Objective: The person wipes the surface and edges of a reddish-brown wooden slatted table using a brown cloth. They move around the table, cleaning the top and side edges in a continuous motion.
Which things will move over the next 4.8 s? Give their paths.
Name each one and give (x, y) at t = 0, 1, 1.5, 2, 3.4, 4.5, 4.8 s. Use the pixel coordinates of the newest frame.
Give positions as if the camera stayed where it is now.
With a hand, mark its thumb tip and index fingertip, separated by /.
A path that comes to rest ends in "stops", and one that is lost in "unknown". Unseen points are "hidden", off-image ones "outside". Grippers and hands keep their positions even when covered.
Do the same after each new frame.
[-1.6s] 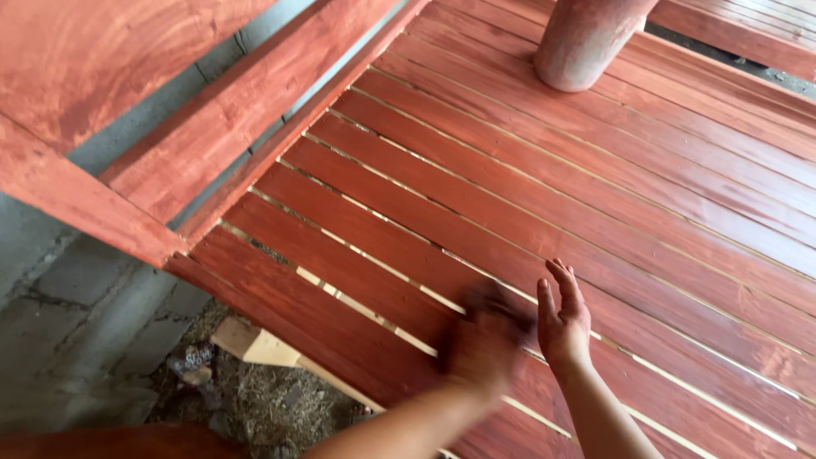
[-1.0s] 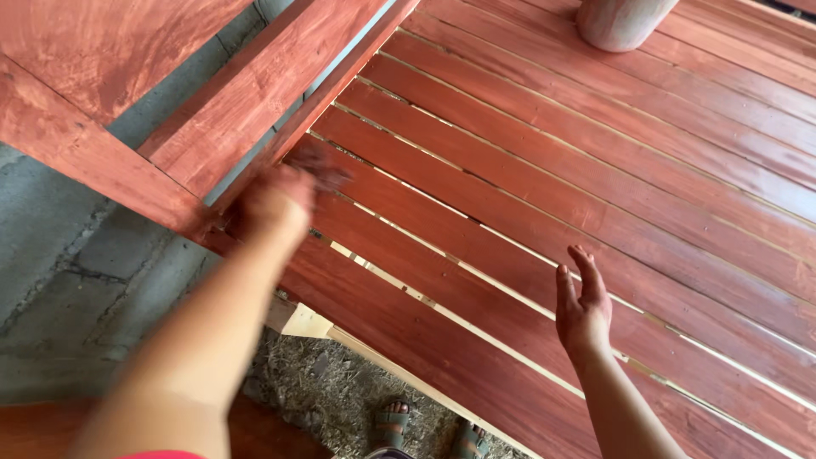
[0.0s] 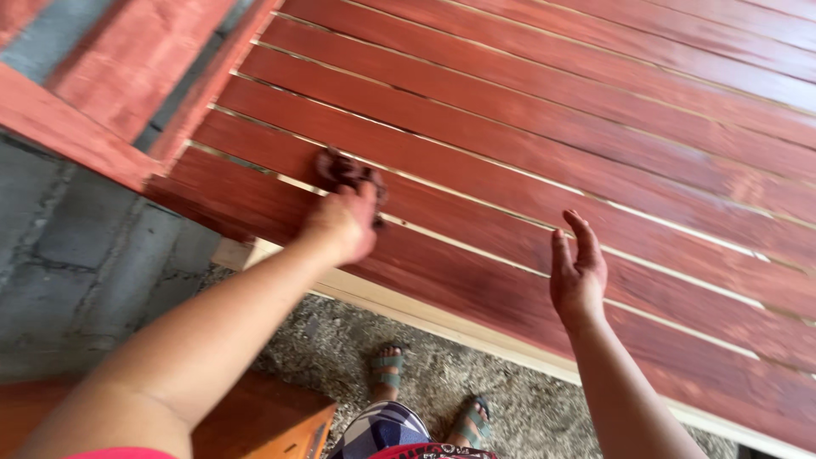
brown cloth: (349, 179) (535, 267) (214, 130) (393, 200) (166, 256) (243, 227) (252, 230)
left hand: (361, 230)/(357, 196) (513, 294)/(528, 265) (219, 143)/(208, 117) (422, 235)/(427, 212) (134, 246)/(138, 238) (208, 223)/(214, 216) (210, 223)/(222, 206)
right hand: (557, 231)/(565, 211) (616, 285)/(622, 266) (541, 259)/(551, 238) (565, 244)/(567, 224) (284, 165)/(279, 142) (278, 188)/(277, 146) (277, 187)/(276, 145)

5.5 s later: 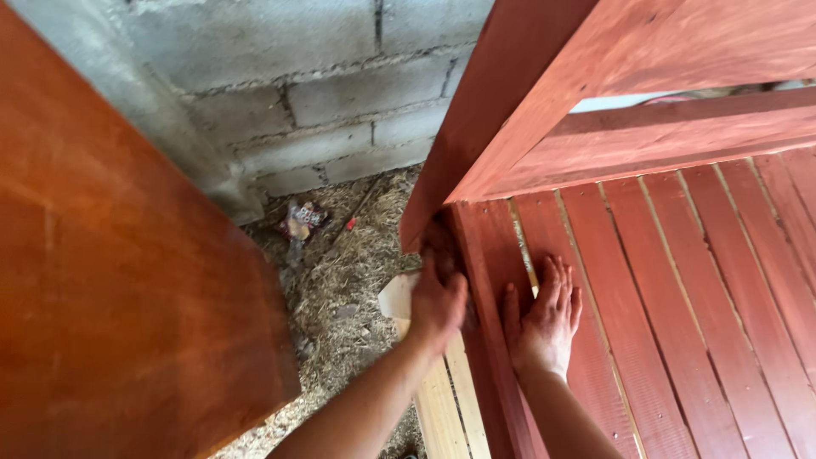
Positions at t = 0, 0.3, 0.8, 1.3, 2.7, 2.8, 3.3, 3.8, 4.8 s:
brown cloth: (441, 258) (476, 307) (457, 198) (514, 400) (461, 227) (456, 207) (498, 397) (468, 254) (461, 203)
left hand: (455, 281)/(434, 253) (508, 327)/(478, 278) (478, 218)/(464, 186) (533, 428)/(506, 367) (462, 229)/(452, 211) (449, 201)/(448, 188) (489, 401)/(459, 355) (460, 249)/(441, 226) (466, 200)/(432, 187)
right hand: (512, 286)/(552, 259) (522, 284)/(552, 256) (560, 346)/(587, 316) (578, 366)/(606, 333) (540, 345)/(544, 313) (540, 343)/(544, 310) (542, 338)/(546, 307) (546, 342)/(549, 309) (547, 350)/(549, 318)

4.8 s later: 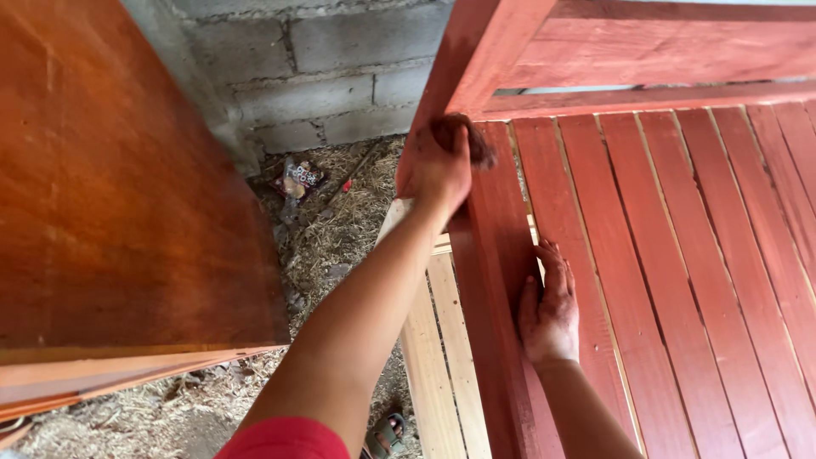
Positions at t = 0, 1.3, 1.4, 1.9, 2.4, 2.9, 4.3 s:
brown cloth: (459, 140) (470, 232) (475, 281) outside (499, 266) (485, 178) outside
left hand: (465, 135)/(431, 125) (516, 248)/(448, 174) (524, 299)/(457, 227) outside (497, 280)/(500, 260) (488, 179)/(476, 166) outside
right hand: (536, 280)/(539, 248) (600, 400)/(635, 376) (605, 439)/(641, 414) outside outside outside outside

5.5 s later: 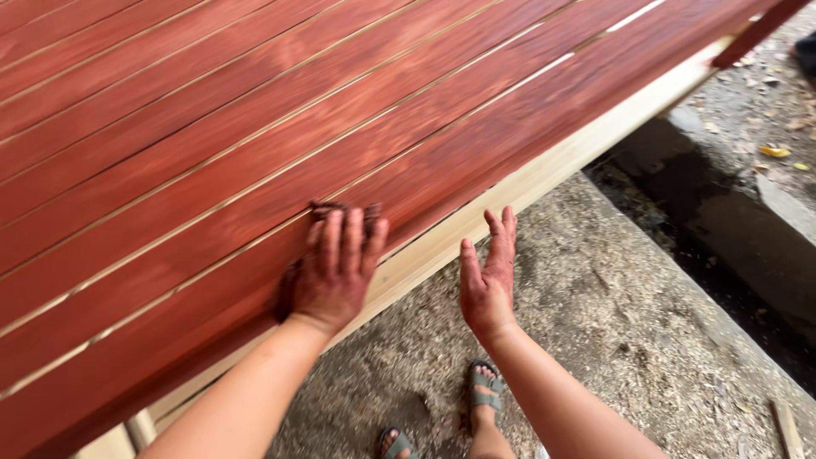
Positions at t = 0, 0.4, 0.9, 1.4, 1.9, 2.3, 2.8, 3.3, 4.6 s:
brown cloth: (329, 240) (506, 136) (517, 148) (246, 341) outside (243, 347) (492, 182) (290, 310) (609, 97)
left hand: (364, 253)/(378, 219) (545, 149)/(572, 112) (532, 173)/(557, 142) (265, 333)/(285, 311) outside/(86, 458) (264, 348)/(281, 323) (493, 183)/(517, 160) (288, 329)/(317, 305) (602, 134)/(617, 116)
right hand: (466, 245)/(487, 212) (586, 233)/(607, 206) (557, 221)/(572, 192) (368, 281)/(390, 235) (334, 312)/(361, 265) (389, 282)/(415, 238) (546, 230)/(580, 194) (442, 270)/(485, 229) (668, 170)/(684, 154)

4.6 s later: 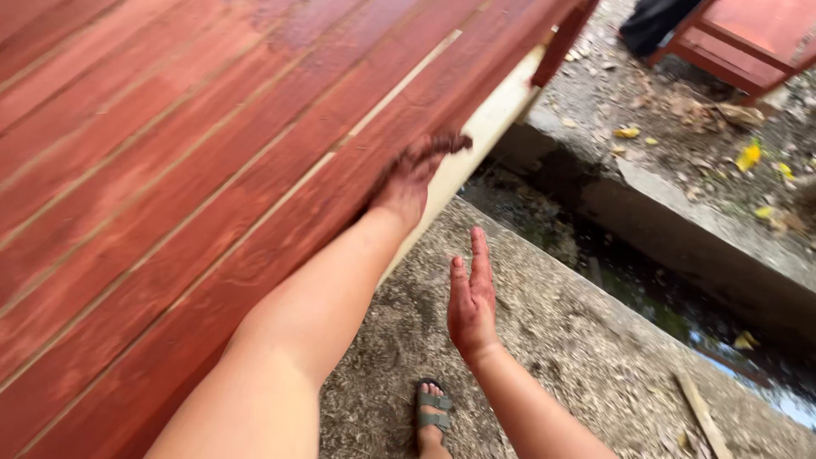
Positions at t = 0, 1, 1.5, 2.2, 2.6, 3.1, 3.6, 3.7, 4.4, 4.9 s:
brown cloth: (418, 159) outside outside (386, 160) (294, 179) outside outside outside (369, 167) (162, 370)
left hand: (421, 199)/(434, 174) outside outside/(122, 416) (426, 185)/(438, 112) (243, 141)/(232, 102) outside outside/(68, 394) outside/(111, 375) (399, 159)/(419, 132) (152, 439)/(192, 376)
right hand: (455, 261)/(475, 230) (264, 383)/(292, 330) (269, 355)/(304, 305) (456, 164)/(488, 136) (384, 160)/(415, 123) (157, 243)/(200, 189) (259, 241)/(298, 201) (278, 233)/(316, 195) (386, 180)/(426, 150) (253, 242)/(295, 202)

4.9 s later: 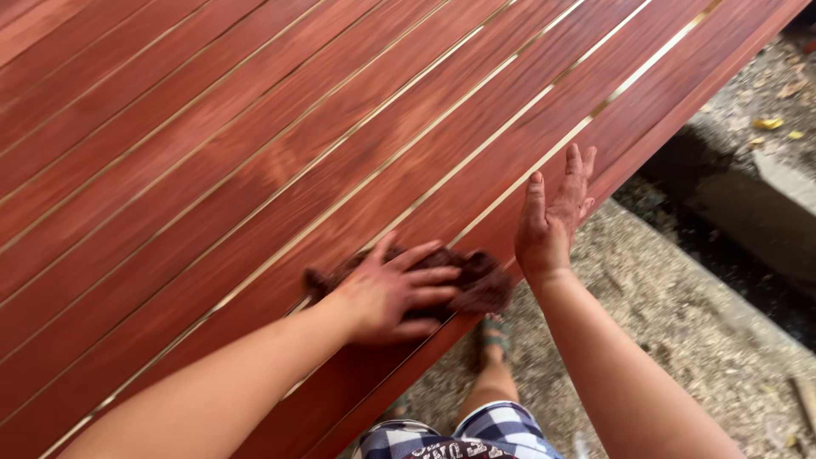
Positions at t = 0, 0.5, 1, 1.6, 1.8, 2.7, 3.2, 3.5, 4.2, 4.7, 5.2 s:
brown cloth: (427, 280) (199, 439) (405, 255) (520, 143) (423, 218) (416, 173) (449, 118) (310, 219) (257, 244) (383, 116) outside
left hand: (429, 335)/(448, 290) outside/(239, 451) (432, 273)/(454, 243) (528, 176)/(537, 136) (427, 263)/(434, 215) (426, 194)/(436, 161) (464, 145)/(465, 111) (321, 250)/(314, 215) (286, 267)/(275, 231) (402, 141)/(393, 109) (13, 394)/outside
right hand: (536, 176)/(575, 144) (478, 202)/(529, 168) (489, 230)/(525, 185) (489, 244)/(527, 198) (484, 231)/(526, 187) (463, 242)/(502, 194) (456, 235)/(496, 192) (455, 221)/(500, 177) (375, 209)/(408, 165) (401, 207)/(423, 161) (403, 193)/(426, 147)

